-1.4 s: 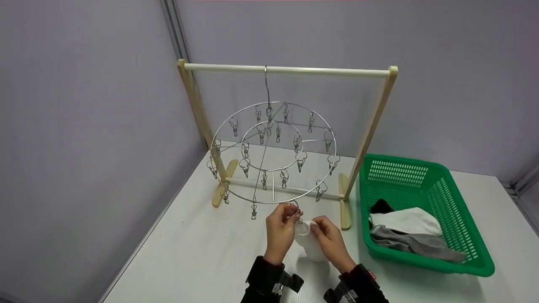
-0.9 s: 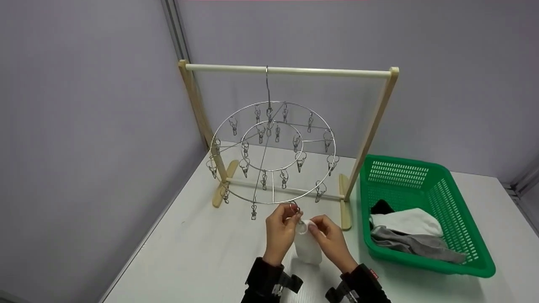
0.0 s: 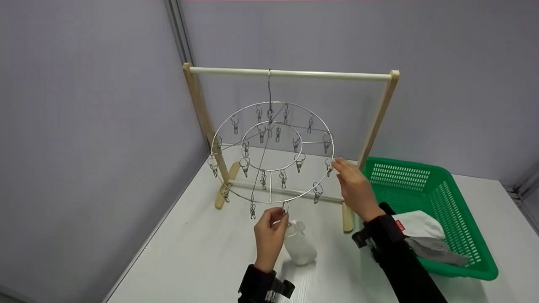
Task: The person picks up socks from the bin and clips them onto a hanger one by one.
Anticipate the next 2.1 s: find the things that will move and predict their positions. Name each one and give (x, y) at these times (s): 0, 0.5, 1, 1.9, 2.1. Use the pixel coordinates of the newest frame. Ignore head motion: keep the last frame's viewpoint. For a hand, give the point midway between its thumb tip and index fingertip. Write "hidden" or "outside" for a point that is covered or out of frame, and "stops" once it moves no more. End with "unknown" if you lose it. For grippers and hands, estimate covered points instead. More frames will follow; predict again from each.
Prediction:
round metal clip hanger: (272, 152) (274, 151) (277, 150) stops
right hand: (334, 169) (323, 177) (311, 188) (311, 194) (325, 193)

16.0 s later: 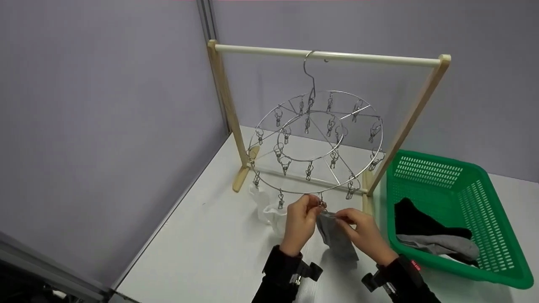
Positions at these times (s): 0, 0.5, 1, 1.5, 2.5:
gray sock: (337, 237) (329, 233) (330, 233) (311, 227) (311, 227)
left hand: (321, 206) (318, 206) (319, 205) (312, 200) (297, 199)
right hand: (334, 220) (328, 215) (326, 212) (343, 203) (359, 164)

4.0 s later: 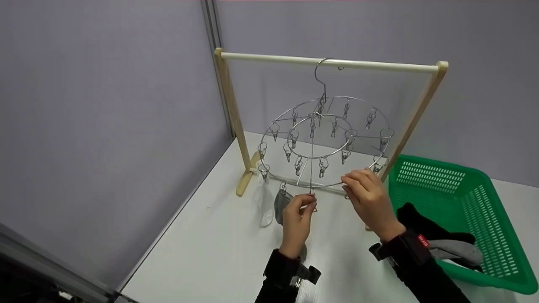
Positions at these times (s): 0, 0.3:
right hand: (343, 181) (359, 181)

